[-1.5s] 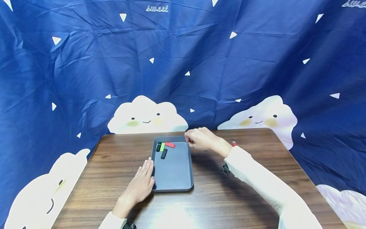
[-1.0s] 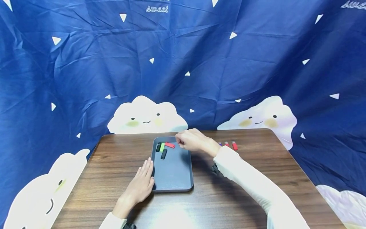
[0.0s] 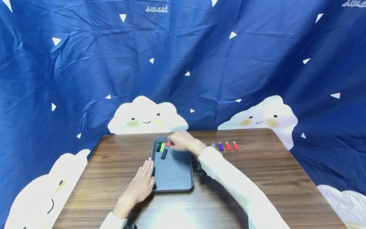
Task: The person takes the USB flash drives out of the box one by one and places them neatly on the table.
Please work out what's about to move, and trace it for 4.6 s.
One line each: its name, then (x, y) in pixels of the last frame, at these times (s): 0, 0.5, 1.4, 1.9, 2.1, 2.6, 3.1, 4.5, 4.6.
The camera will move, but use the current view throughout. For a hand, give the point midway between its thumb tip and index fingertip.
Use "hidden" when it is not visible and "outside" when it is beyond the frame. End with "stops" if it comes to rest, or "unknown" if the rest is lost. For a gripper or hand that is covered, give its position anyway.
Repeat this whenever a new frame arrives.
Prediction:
black USB flash drive: (164, 154) (164, 154) (164, 154) (163, 154) (164, 154) (165, 154) (164, 153) (174, 151) (175, 152)
right hand: (176, 146) (171, 148) (168, 153) (167, 153) (167, 154) (168, 153) (168, 154) (177, 151) (179, 151)

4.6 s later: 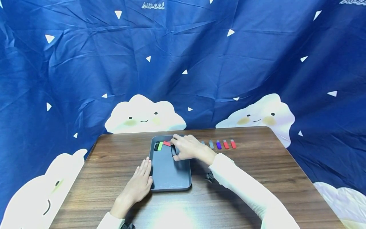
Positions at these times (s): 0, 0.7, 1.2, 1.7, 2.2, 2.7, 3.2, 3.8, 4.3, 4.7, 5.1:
black USB flash drive: (173, 151) (184, 149) (193, 148) (200, 150) (206, 153) (207, 155) (206, 157) stops
right hand: (177, 150) (187, 149) (195, 148) (204, 149) (209, 153) (210, 154) stops

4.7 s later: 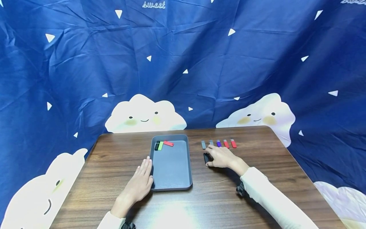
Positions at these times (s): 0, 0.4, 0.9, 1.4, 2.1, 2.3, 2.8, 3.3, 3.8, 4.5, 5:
right hand: (209, 158) (210, 156) (210, 152) (205, 147) (191, 144) (188, 144) (181, 144) (175, 144) (168, 143) (165, 143) (164, 145)

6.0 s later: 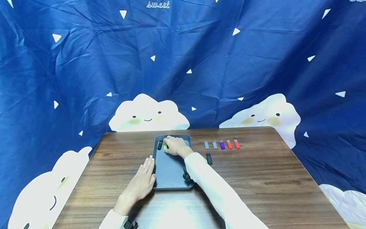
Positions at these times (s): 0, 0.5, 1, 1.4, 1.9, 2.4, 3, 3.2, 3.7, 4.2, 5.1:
green USB flash drive: (165, 146) (165, 148) (168, 148) (169, 146) (172, 145) (175, 145) (180, 145) (183, 144) (189, 144) (193, 144) (205, 146)
right hand: (168, 147) (169, 147) (170, 148) (172, 146) (174, 145) (178, 145) (184, 145) (186, 145) (193, 144) (198, 144) (210, 147)

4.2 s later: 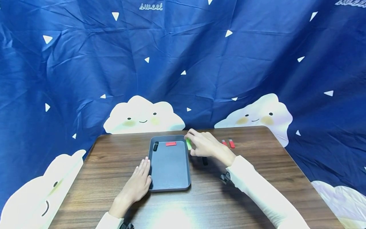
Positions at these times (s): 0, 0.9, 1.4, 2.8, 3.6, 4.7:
green USB flash drive: (189, 144) (201, 146) (204, 148) (214, 152) (215, 154) (214, 158)
right hand: (193, 145) (205, 147) (210, 148) (217, 152) (218, 154) (218, 157)

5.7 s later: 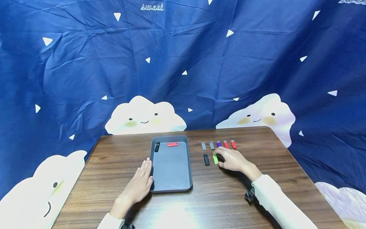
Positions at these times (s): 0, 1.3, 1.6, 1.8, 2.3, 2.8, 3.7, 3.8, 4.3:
right hand: (220, 158) (215, 149) (210, 146) (207, 145) (199, 140) (187, 139) (176, 142) stops

